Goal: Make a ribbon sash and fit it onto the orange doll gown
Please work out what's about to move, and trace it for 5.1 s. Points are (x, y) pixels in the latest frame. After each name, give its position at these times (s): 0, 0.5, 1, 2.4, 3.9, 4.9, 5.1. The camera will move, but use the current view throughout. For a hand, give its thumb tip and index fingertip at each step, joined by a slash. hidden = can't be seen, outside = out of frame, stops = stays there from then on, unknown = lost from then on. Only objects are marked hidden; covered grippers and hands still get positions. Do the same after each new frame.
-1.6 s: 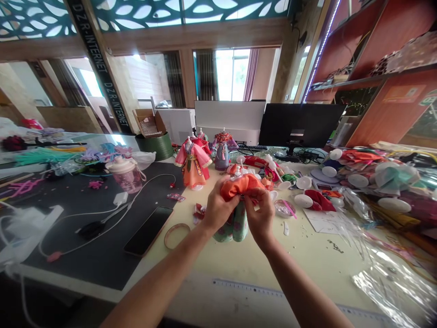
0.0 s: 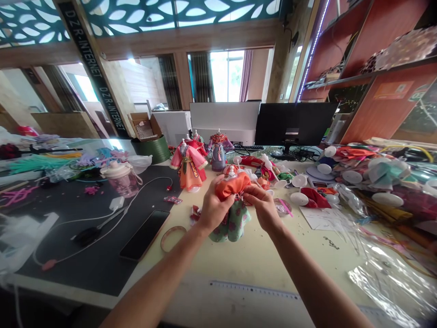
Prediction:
right hand: (244, 194)/(241, 192) (242, 191)/(238, 191) (244, 194)/(248, 189) (245, 193)/(246, 191) (243, 200)/(242, 202) (246, 206)/(236, 196) (244, 206)/(235, 195)

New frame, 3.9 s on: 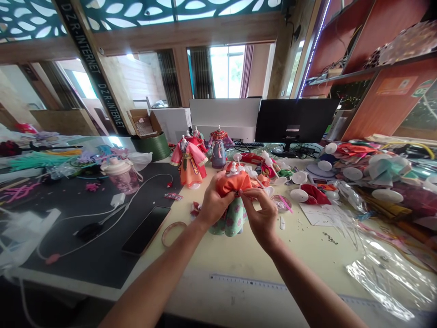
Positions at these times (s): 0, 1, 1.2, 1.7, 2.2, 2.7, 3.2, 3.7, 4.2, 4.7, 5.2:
left hand: (235, 190)/(228, 171) (236, 191)/(226, 174) (234, 193)/(226, 174) (234, 195)/(225, 172) (232, 194)/(225, 174) (230, 190)/(223, 172) (231, 191)/(224, 173) (230, 191)/(223, 173) (231, 193)/(230, 181) (230, 193)/(230, 186) (231, 192)/(230, 187)
right hand: (243, 195)/(242, 198) (246, 201)/(236, 192) (244, 201)/(235, 190) (243, 203)/(234, 191) (252, 207)/(243, 196) (292, 235)/(289, 241) (282, 225)/(285, 220) (284, 219)/(283, 223) (244, 203)/(243, 203) (250, 208)/(249, 210) (242, 200)/(237, 194)

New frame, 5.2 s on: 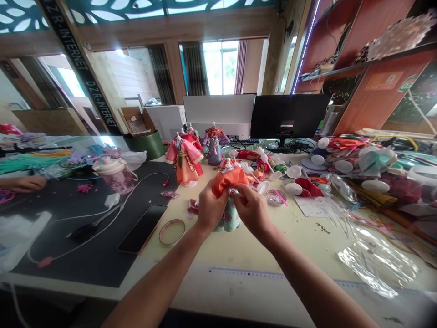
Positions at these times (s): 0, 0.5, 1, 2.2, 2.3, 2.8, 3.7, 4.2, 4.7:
right hand: (238, 194)/(232, 188) (239, 194)/(234, 193) (272, 208)/(270, 211) (238, 194)/(239, 199) (238, 194)/(239, 200) (236, 195)/(236, 197) (241, 195)/(242, 198) (237, 193)/(236, 194) (240, 197)/(236, 197)

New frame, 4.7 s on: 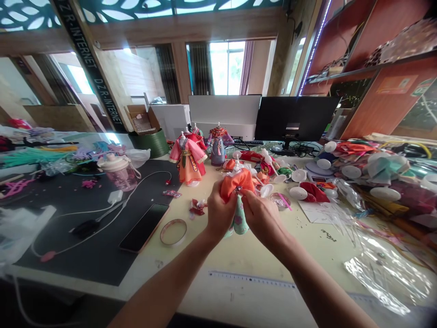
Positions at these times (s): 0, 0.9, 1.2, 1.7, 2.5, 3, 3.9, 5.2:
orange doll gown with green floral skirt on a mannequin: (237, 192) (237, 191) (238, 192) (238, 192) (239, 191) (239, 193) (239, 193) (247, 208)
left hand: (235, 191)/(230, 180) (236, 193)/(232, 181) (236, 192)/(233, 181) (236, 194)/(233, 183) (238, 192)/(233, 183) (237, 193)/(233, 182) (234, 191)/(230, 180) (241, 181)/(247, 177)
right hand: (244, 200)/(239, 200) (242, 196)/(239, 196) (247, 200)/(243, 195) (241, 197)/(240, 199) (244, 197)/(243, 199) (246, 199)/(241, 196) (255, 203)/(243, 193) (262, 187)/(256, 185)

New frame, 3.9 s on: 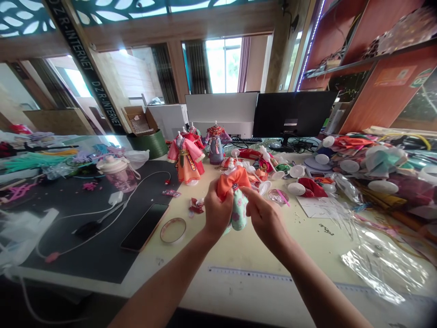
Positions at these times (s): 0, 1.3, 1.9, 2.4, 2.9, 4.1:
orange doll gown with green floral skirt on a mannequin: (235, 190) (242, 205) stops
left hand: (230, 189)/(226, 178) (235, 178)/(241, 174) (234, 181)/(239, 176) (233, 181)/(240, 174) (245, 180)/(248, 173) (233, 186)/(231, 168)
right hand: (250, 199)/(239, 190) (256, 183)/(250, 182) (250, 183)/(243, 178) (253, 183)/(245, 175) (258, 182)/(249, 177) (273, 188)/(264, 181)

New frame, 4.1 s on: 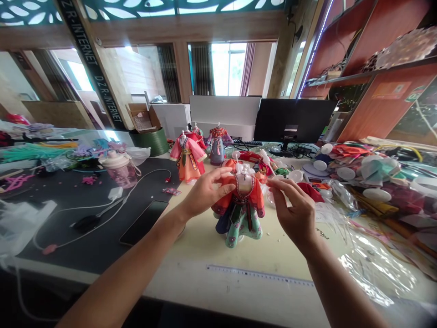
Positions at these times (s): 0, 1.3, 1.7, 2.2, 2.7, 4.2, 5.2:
left hand: (236, 186)/(234, 169) (223, 204)/(217, 188) (224, 216)/(224, 212) (221, 206)/(223, 206) (232, 222)/(233, 219) (230, 219)/(229, 217) (217, 217)/(215, 212)
right hand: (274, 190)/(266, 183) (256, 223)/(252, 216) (255, 224)/(252, 213) (254, 227)/(251, 219) (239, 219)/(242, 224) (251, 222)/(250, 217) (255, 224)/(257, 224)

